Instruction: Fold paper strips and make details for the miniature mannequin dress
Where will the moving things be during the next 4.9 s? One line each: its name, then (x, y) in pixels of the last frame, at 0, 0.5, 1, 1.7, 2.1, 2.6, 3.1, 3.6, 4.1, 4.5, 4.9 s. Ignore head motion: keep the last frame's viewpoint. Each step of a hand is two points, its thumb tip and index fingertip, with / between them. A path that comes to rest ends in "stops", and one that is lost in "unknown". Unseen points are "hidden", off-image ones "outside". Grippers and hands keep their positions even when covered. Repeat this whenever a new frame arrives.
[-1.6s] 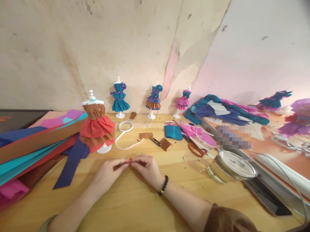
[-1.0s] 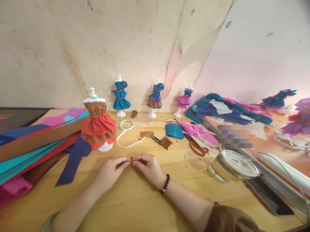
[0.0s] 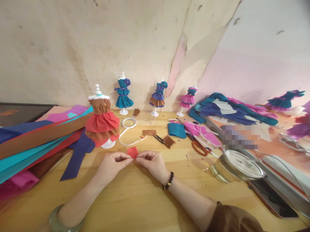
left hand: (133, 159)/(132, 160) (133, 159)/(132, 161) (132, 160)/(129, 159) (133, 160)/(126, 157) (133, 160)/(124, 158) (133, 160)/(125, 157) (132, 160)/(124, 157) (133, 160)/(126, 157) (132, 161)/(131, 162) (132, 162)/(134, 161) (133, 162)/(128, 156)

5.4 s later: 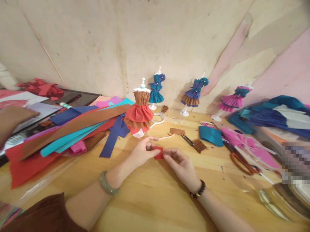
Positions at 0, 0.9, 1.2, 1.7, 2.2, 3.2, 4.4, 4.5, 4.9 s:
small red paper strip: (159, 153) (163, 153) (164, 150) (164, 147) (164, 149) (163, 153) (159, 148) stops
right hand: (165, 156)/(164, 154) (165, 154)/(166, 146) (166, 152)/(167, 145) (166, 151)/(168, 142) (167, 152)/(167, 144) (166, 153)/(167, 145) (164, 156)/(161, 155) stops

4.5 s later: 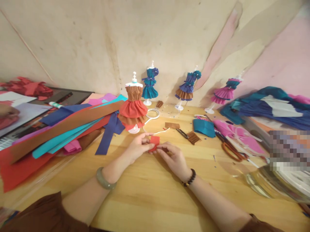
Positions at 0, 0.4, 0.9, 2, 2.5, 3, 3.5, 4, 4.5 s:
small red paper strip: (155, 142) (154, 142) (158, 140) (158, 141) (157, 141) (159, 145) stops
left hand: (157, 145)/(154, 136) (156, 144)/(154, 136) (158, 146)/(154, 134) (157, 147)/(158, 145) (156, 146)/(155, 147) (157, 149)/(158, 151) stops
right hand: (158, 150)/(156, 150) (159, 152)/(155, 148) (163, 148)/(160, 147) (161, 148)/(159, 146) (198, 193)/(204, 206) (225, 207)/(232, 224) (162, 156)/(160, 146) (162, 152)/(161, 150) (162, 154)/(162, 148)

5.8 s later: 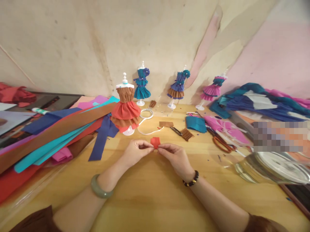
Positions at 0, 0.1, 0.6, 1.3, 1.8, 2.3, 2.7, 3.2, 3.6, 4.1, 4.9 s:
small red paper strip: (155, 142) (155, 142) (155, 143) (154, 142) (154, 142) (155, 144) (155, 143) (155, 145) (155, 145) (155, 146) (152, 148)
left hand: (153, 149)/(153, 149) (154, 149)/(153, 149) (155, 150)/(155, 146) (154, 150)/(154, 149) (155, 149)/(156, 147) (155, 149)/(156, 148) (154, 150)/(156, 149) (153, 150)/(156, 150) (153, 149)/(155, 150) (155, 151)/(151, 151) (153, 148)/(151, 138)

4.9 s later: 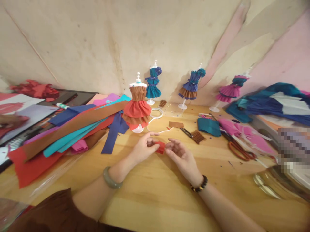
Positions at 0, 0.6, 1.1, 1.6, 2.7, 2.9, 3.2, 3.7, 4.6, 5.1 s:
small red paper strip: (160, 147) (166, 145) (163, 146) (165, 147) (165, 150) (165, 151) (167, 151) (165, 152) stops
left hand: (161, 147)/(160, 136) (164, 149)/(161, 132) (165, 151)/(161, 132) (160, 146)/(158, 131) (164, 149)/(164, 144) (163, 150)/(165, 146) (164, 151)/(167, 147) (163, 152)/(166, 147) (163, 152)/(163, 142) (164, 151)/(165, 149)
right hand: (167, 150)/(168, 141) (172, 147)/(173, 138) (168, 150)/(170, 140) (169, 149)/(170, 140) (166, 151)/(169, 142) (166, 150)/(169, 141) (167, 150)/(170, 141) (167, 150)/(167, 142) (168, 151)/(166, 151) (168, 151)/(165, 150)

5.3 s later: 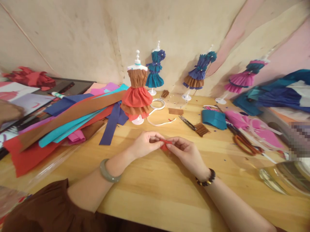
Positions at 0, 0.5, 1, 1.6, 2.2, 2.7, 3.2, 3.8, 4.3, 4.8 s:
right hand: (167, 145)/(166, 144) (170, 144)/(168, 142) (172, 146)/(168, 144) (167, 148)/(167, 145) (167, 146)/(167, 145) (168, 144)/(167, 145) (166, 145)/(164, 145) (169, 144)/(165, 140) (170, 147)/(165, 142) (168, 150)/(165, 137)

